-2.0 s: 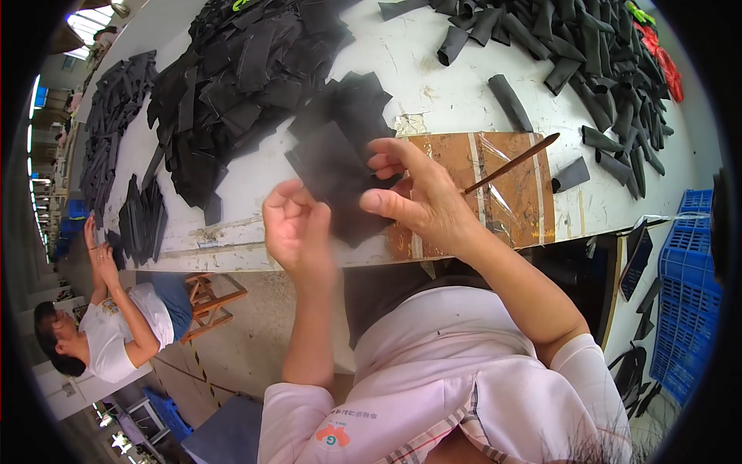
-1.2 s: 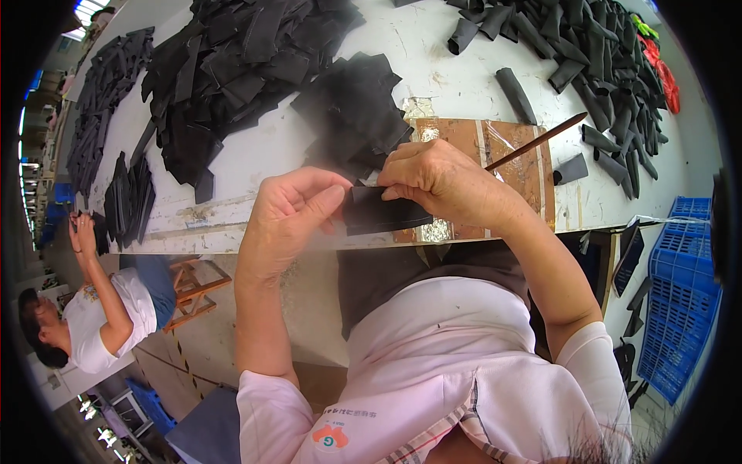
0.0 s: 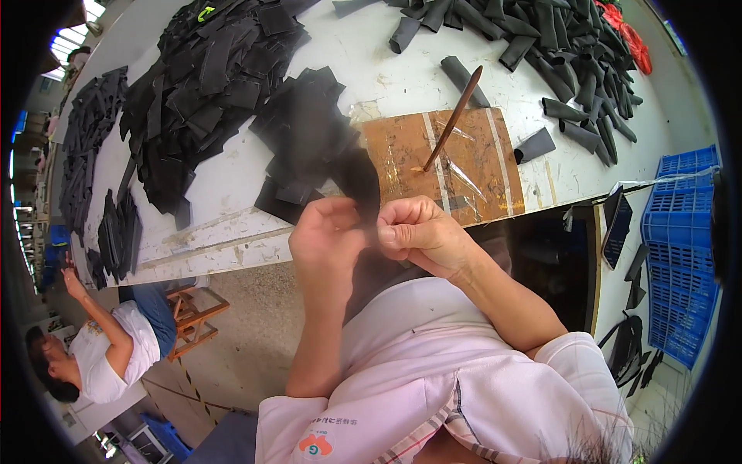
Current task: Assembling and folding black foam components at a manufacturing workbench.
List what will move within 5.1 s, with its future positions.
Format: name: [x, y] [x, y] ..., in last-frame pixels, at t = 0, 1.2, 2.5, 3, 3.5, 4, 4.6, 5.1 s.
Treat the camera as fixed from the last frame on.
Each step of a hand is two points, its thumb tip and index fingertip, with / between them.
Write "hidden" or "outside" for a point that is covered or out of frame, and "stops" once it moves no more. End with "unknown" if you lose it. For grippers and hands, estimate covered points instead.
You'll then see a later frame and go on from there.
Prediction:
black foam sleeve: [361, 191] [453, 162] [369, 97] [381, 114] [394, 133] [411, 130] [410, 120] [390, 110]
left hand: [364, 229]/[355, 202] [422, 138]/[438, 95] [353, 104]/[336, 115] [298, 118]/[304, 125] [369, 129]/[388, 115] [375, 119]/[393, 116] [399, 119]/[392, 91] [398, 125]/[395, 126]
right hand: [383, 230]/[384, 241] [500, 101]/[493, 109] [394, 82]/[404, 116] [396, 84]/[396, 113] [428, 107]/[423, 132] [433, 98]/[434, 139] [427, 104]/[429, 141] [426, 147]/[441, 120]

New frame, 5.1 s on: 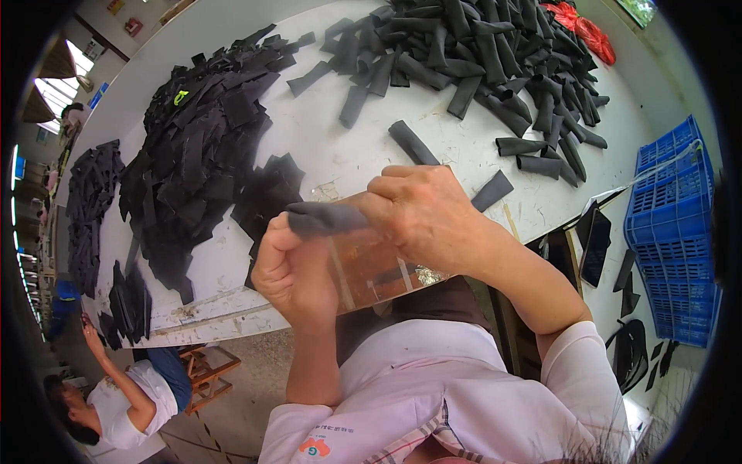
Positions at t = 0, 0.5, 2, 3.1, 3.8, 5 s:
black foam sleeve: [326, 218] [380, 211] [363, 228] hidden hidden hidden
black foam sleeve: hidden hidden hidden [341, 303] [371, 317] [374, 323]
left hand: [331, 234]/[328, 236] [394, 223]/[383, 207] [318, 222]/[330, 222] [314, 294]/[304, 291] [348, 311]/[351, 302] [356, 319]/[358, 312]
right hand: [363, 241]/[376, 210] [374, 241]/[384, 227] [369, 248]/[400, 240] [346, 305]/[361, 282] [389, 313]/[388, 302] [390, 320]/[389, 309]

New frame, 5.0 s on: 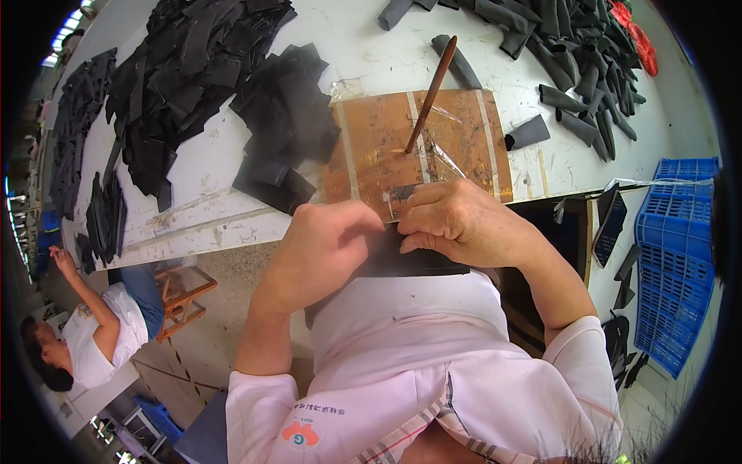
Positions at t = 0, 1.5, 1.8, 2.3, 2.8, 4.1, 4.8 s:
black foam sleeve: [388, 244] [403, 200] [406, 209] [450, 130] [401, 81] [392, 95] [429, 109]
left hand: [367, 236]/[370, 227] [384, 228]/[374, 188] [405, 234]/[398, 189] [404, 118]/[400, 75] [364, 82]/[387, 53] [388, 107]/[384, 110] [450, 112]/[451, 102]
right hand: [410, 241]/[411, 229] [408, 200]/[405, 217] [429, 201]/[426, 210] [477, 80]/[488, 121] [425, 56]/[425, 91] [412, 153]/[422, 107] [418, 141]/[420, 137]

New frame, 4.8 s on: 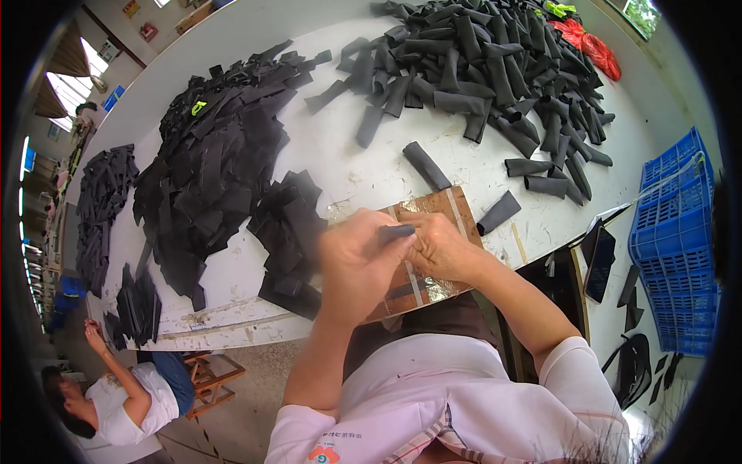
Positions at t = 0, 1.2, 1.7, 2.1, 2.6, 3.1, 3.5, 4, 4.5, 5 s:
black foam sleeve: [395, 233] [471, 53] hidden hidden hidden hidden hidden hidden hidden hidden
black foam sleeve: hidden hidden [301, 243] [377, 296] [378, 305] [390, 301] [355, 290] [372, 280] [379, 320] [382, 287]
left hand: [408, 237]/[407, 230] [307, 225]/[299, 218] [294, 233]/[291, 232] [350, 291]/[343, 287] [355, 312]/[362, 310] [378, 319]/[372, 311] [364, 315]/[360, 309] [363, 310]/[354, 297] [372, 349]/[364, 321] [369, 307]/[361, 298]
right hand: [392, 258]/[397, 251] [452, 94]/[433, 99] [395, 295]/[399, 282] [374, 311]/[377, 302] [403, 309]/[399, 303] [384, 343]/[397, 313] [384, 316]/[382, 305] [383, 306]/[382, 307] [381, 313]/[388, 322] [384, 302]/[400, 301]

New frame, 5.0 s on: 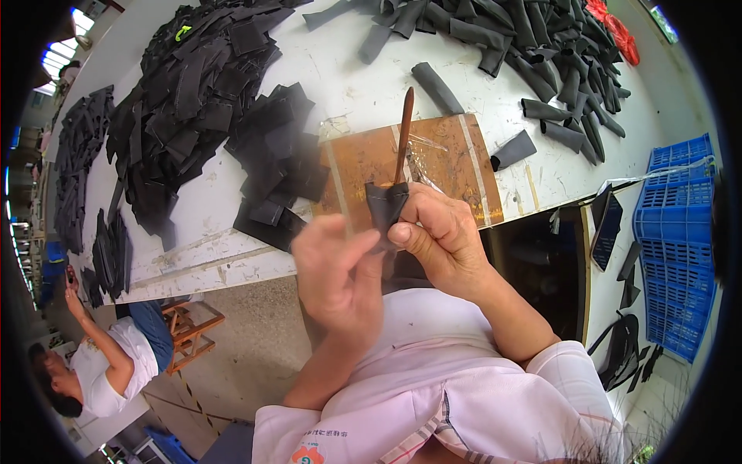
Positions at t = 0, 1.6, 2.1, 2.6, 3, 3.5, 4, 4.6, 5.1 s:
black foam sleeve: [386, 212] [382, 150] [364, 145] [409, 130] [400, 141] [404, 146] [371, 154] hidden hidden
black foam sleeve: hidden hidden hidden hidden hidden hidden hidden [251, 148] [328, 206]
left hand: [368, 238]/[359, 224] [370, 158]/[384, 118] [355, 145]/[350, 131] [433, 141]/[424, 127] [423, 133]/[423, 113] [411, 131]/[416, 109] [316, 141]/[329, 129] [252, 157]/[234, 165] [312, 175]/[309, 177]
right hand: [388, 232]/[407, 232] [390, 136]/[401, 161] [389, 175]/[410, 147] [403, 169]/[407, 163] [402, 169]/[402, 154] [402, 167]/[411, 155] [402, 173]/[423, 166] [487, 93]/[449, 113] [322, 222]/[309, 213]

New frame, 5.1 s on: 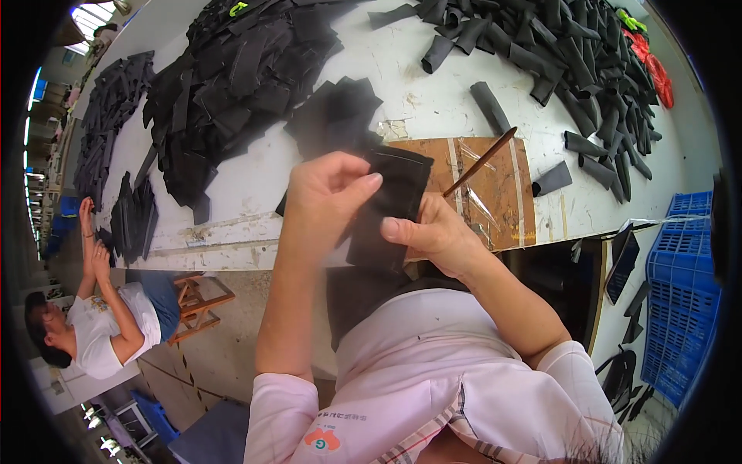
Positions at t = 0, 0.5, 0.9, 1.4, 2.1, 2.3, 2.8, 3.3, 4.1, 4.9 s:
black foam sleeve: [388, 209] [421, 191] [418, 192] [419, 198] [416, 206] [400, 210] [369, 231] [382, 218] [452, 244] [460, 127]
left hand: [376, 177]/[370, 178] [381, 255]/[373, 220] [389, 253]/[381, 230] [376, 242]/[374, 235] [375, 246]/[374, 235] [359, 243]/[354, 236] [370, 248]/[365, 246] [372, 250]/[366, 228] [435, 235]/[436, 220] [421, 104]/[478, 72]
right hand: [386, 224]/[368, 213] [408, 188]/[398, 184] [400, 195]/[400, 185] [415, 194]/[401, 189] [404, 213]/[395, 218] [396, 229]/[397, 236] [385, 247]/[386, 235] [399, 248]/[396, 254] [466, 238]/[471, 238] [491, 110]/[487, 145]

